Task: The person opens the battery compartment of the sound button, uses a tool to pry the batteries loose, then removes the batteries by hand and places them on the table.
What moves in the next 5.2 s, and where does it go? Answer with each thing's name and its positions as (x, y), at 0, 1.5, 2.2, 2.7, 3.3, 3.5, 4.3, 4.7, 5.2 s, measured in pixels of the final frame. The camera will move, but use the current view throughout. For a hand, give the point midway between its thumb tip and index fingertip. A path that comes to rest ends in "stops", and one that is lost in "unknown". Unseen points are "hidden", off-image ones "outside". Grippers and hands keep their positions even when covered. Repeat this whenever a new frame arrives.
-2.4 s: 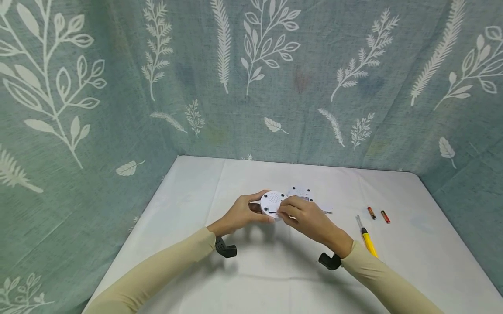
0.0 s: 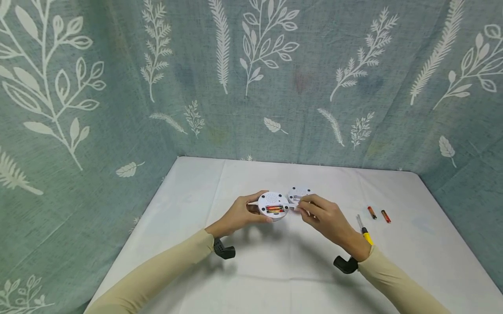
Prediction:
round white sound button: (273, 206) (272, 208) (275, 215) (277, 222) (278, 226) stops
white battery cover: (295, 207) (324, 227) stops
red battery: (274, 208) (273, 209) (275, 217) (278, 223) (279, 228) stops
red battery: (275, 211) (273, 212) (276, 220) (278, 228) (279, 231) stops
left hand: (262, 205) (260, 207) (262, 214) (265, 221) (266, 225) stops
right hand: (290, 210) (318, 230) (300, 228) (279, 225) (277, 227) (277, 229) (302, 223) (341, 227) (355, 236)

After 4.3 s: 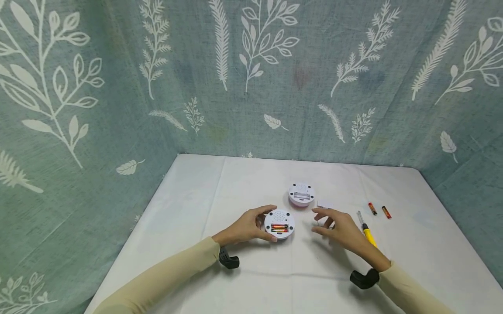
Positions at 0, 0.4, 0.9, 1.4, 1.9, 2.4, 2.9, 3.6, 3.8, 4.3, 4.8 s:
yellow-handled screwdriver: (368, 234) (368, 234) (366, 234) (367, 234) (358, 224) (336, 223) (318, 224) (308, 221) (305, 219) stops
right hand: (303, 220) (342, 224) (356, 232) (359, 235) (349, 227) (328, 225) (310, 226) (299, 224) (298, 222) stops

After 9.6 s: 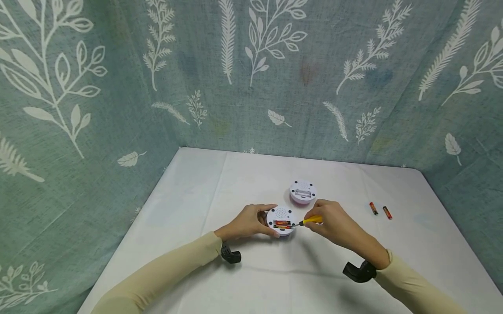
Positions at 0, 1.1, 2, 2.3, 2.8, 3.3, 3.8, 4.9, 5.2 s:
yellow-handled screwdriver: (307, 221) (314, 222) (316, 226) (322, 226) (347, 222) (369, 226) (375, 230) (370, 237) (369, 240)
right hand: (295, 224) (303, 223) (305, 227) (311, 228) (335, 223) (358, 228) (366, 231) (356, 233) (358, 229)

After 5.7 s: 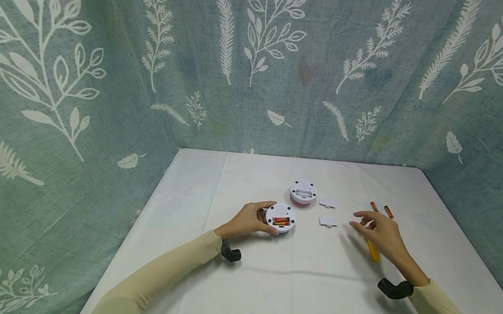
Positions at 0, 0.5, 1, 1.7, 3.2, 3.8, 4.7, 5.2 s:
red battery: (282, 220) (281, 220) (281, 221) (281, 220) (288, 221) (306, 212) (362, 204) (373, 208)
right hand: (342, 219) (310, 217) (285, 220) (278, 221) (284, 221) (301, 216) (356, 209) (366, 214)

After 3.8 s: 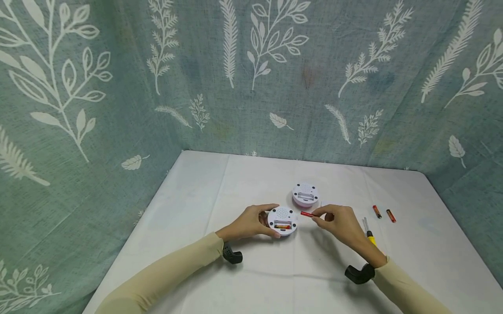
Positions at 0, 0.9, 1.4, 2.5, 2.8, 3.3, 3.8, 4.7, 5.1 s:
red battery: (308, 215) (364, 206) (375, 211) stops
right hand: (303, 218) (358, 212) (368, 217) (364, 215) (353, 211) (326, 210) (300, 218) (281, 228) (280, 229)

